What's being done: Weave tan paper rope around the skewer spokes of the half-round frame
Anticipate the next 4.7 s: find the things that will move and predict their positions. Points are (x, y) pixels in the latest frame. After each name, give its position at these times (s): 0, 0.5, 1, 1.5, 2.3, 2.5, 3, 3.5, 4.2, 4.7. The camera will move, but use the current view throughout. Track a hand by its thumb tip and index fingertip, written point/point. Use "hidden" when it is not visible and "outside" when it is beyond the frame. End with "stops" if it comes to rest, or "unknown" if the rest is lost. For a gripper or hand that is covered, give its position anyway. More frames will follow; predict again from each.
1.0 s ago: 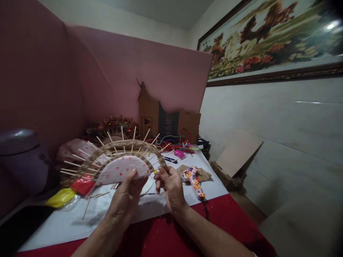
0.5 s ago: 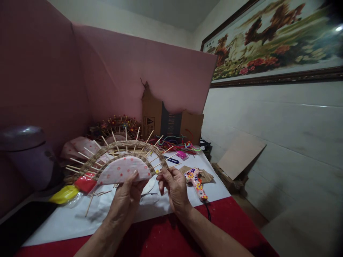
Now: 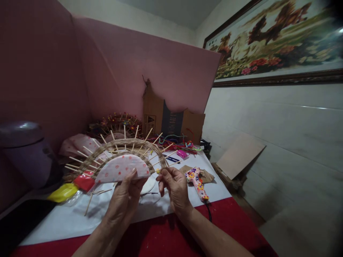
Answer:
half-round woven frame with skewer spokes: (121, 159) (120, 160) (120, 161) (121, 162) (119, 163) (120, 163) (120, 163) (117, 162) (109, 160) (119, 152)
tan paper rope: (165, 167) (167, 167) (168, 167) (168, 169) (166, 170) (166, 170) (166, 170) (167, 168) (156, 169) (159, 171)
left hand: (138, 170)/(137, 169) (138, 171)/(137, 171) (138, 173)/(136, 171) (138, 172)/(137, 170) (137, 173)/(135, 171) (137, 173)/(136, 172) (136, 173)/(134, 171) (136, 173)/(137, 172) (131, 172)/(135, 166) (137, 175)/(144, 171)
right hand: (164, 170)/(164, 174) (165, 170)/(166, 175) (172, 167)/(170, 174) (169, 170)/(168, 176) (166, 174)/(166, 176) (167, 173)/(166, 175) (169, 171)/(167, 175) (175, 166)/(171, 172) (168, 169)/(164, 171) (163, 174)/(161, 174)

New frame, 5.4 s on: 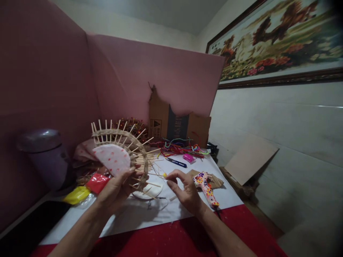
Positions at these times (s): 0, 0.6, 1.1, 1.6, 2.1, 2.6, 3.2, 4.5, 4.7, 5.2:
half-round woven frame with skewer spokes: (121, 152) (123, 157) (121, 158) (109, 158) (107, 156) (106, 154) (110, 159) (113, 162) (107, 162) (106, 161)
tan paper rope: (160, 175) (154, 186) (154, 194) (156, 177) (160, 177) (160, 179) (154, 188) (148, 194) stops
left hand: (137, 170)/(141, 166) (135, 174)/(141, 169) (133, 172)/(141, 170) (127, 168)/(132, 163) (126, 167)/(129, 163) (131, 169)/(140, 165) (127, 170)/(131, 164) (126, 170)/(132, 164) (125, 169)/(130, 164) (129, 170)/(135, 164)
right hand: (168, 182)/(166, 182) (158, 194)/(155, 195) (158, 196)/(155, 199) (167, 184)/(171, 193) (173, 185)/(173, 187) (172, 188)/(169, 188) (162, 201)/(162, 205) (154, 209)/(151, 213) (153, 210)/(149, 212) (154, 211)/(146, 210)

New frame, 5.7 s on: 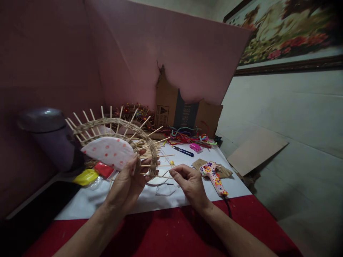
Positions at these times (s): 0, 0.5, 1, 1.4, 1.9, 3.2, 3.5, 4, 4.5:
half-round woven frame with skewer spokes: (116, 143) (125, 148) (128, 149) (128, 150) (118, 152) (116, 156) stops
tan paper rope: (164, 175) (164, 176) (165, 176) (165, 176) (166, 153) (164, 176) (161, 174) (161, 173) (163, 175)
left hand: (140, 156)/(145, 151) (146, 158)/(152, 154) (147, 159)/(153, 155) (147, 160)/(153, 155) (143, 160)/(148, 156) (147, 164)/(152, 158) stops
right hand: (172, 172)/(172, 176) (167, 171)/(167, 175) (166, 172)/(164, 175) (165, 175)/(162, 176) (182, 172)/(176, 165) (169, 179)/(166, 177) (169, 180)/(161, 175) (167, 181)/(161, 175) (170, 179)/(166, 175)

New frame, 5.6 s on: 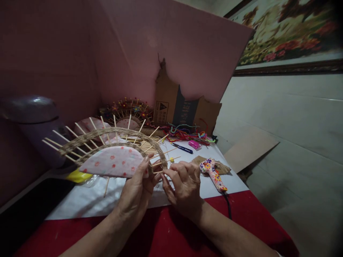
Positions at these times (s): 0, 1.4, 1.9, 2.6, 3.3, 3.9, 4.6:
half-round woven frame with skewer spokes: (114, 151) (105, 152) (113, 152) (114, 151) (116, 151) (118, 152) (133, 150)
tan paper rope: (163, 173) (159, 183) (162, 175) (163, 177) (162, 178) (161, 178) (164, 167)
left hand: (151, 160)/(153, 153) (144, 157)/(147, 150) (149, 160)/(152, 153) (151, 161)/(153, 154) (152, 160)/(154, 157) (152, 160)/(155, 158) (160, 167)/(164, 170)
right hand: (165, 177)/(165, 172) (169, 185)/(165, 187) (164, 176)/(165, 177) (166, 176)/(166, 180) (164, 178)/(165, 182) (164, 180)/(165, 184) (169, 170)/(164, 164)

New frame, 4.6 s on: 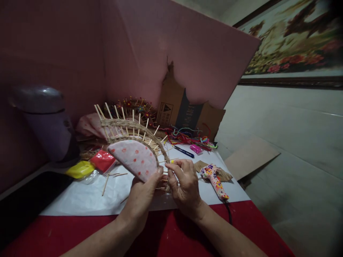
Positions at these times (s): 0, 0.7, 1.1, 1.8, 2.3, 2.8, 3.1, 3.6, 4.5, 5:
half-round woven frame with skewer spokes: (136, 148) (137, 148) (134, 149) (125, 150) (122, 149) (123, 147) (120, 145) (117, 142) (122, 138) (185, 205)
tan paper rope: (167, 168) (167, 169) (168, 169) (167, 175) (166, 181) (167, 179) (170, 178) (175, 177) (179, 159) (192, 158)
left hand: (164, 169)/(166, 172) (164, 170)/(169, 172) (163, 168)/(167, 172) (158, 163)/(161, 165) (156, 161)/(161, 162) (158, 162)/(164, 164) (159, 163)/(164, 163) (159, 166)/(163, 164) (152, 153)/(156, 147) (160, 171)/(170, 160)
right hand: (172, 172)/(166, 165) (172, 174)/(167, 163) (174, 173)/(168, 169) (175, 177)/(169, 177) (175, 184)/(167, 184) (176, 183)/(167, 178) (179, 182)/(171, 178) (181, 173)/(186, 178) (202, 159)/(189, 168) (205, 155)/(187, 159)

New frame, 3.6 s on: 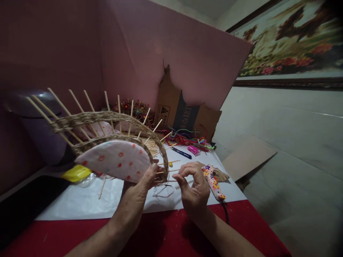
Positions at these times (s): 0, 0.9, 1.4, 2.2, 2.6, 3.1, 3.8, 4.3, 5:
half-round woven frame with skewer spokes: (114, 145) (118, 140) (181, 206) (196, 228) (199, 235) (198, 234) (197, 242) (161, 207) (125, 150)
tan paper rope: (171, 178) (175, 160) (188, 160) (184, 161) (185, 161) (185, 161) (186, 160) (181, 165) (171, 174)
left hand: (155, 168)/(160, 166) (148, 155)/(152, 149) (156, 173)/(166, 162) (167, 189)/(184, 180) (165, 186)/(188, 181) (166, 188)/(190, 185) (168, 186)/(194, 184) (162, 173)/(166, 158) (144, 154)/(163, 148)
right hand: (177, 174)/(181, 179) (198, 160)/(185, 169) (201, 156)/(184, 160) (193, 153)/(181, 161) (195, 152)/(181, 160) (194, 153)/(181, 161) (194, 153)/(181, 162) (188, 156)/(177, 162) (173, 187)/(164, 172)

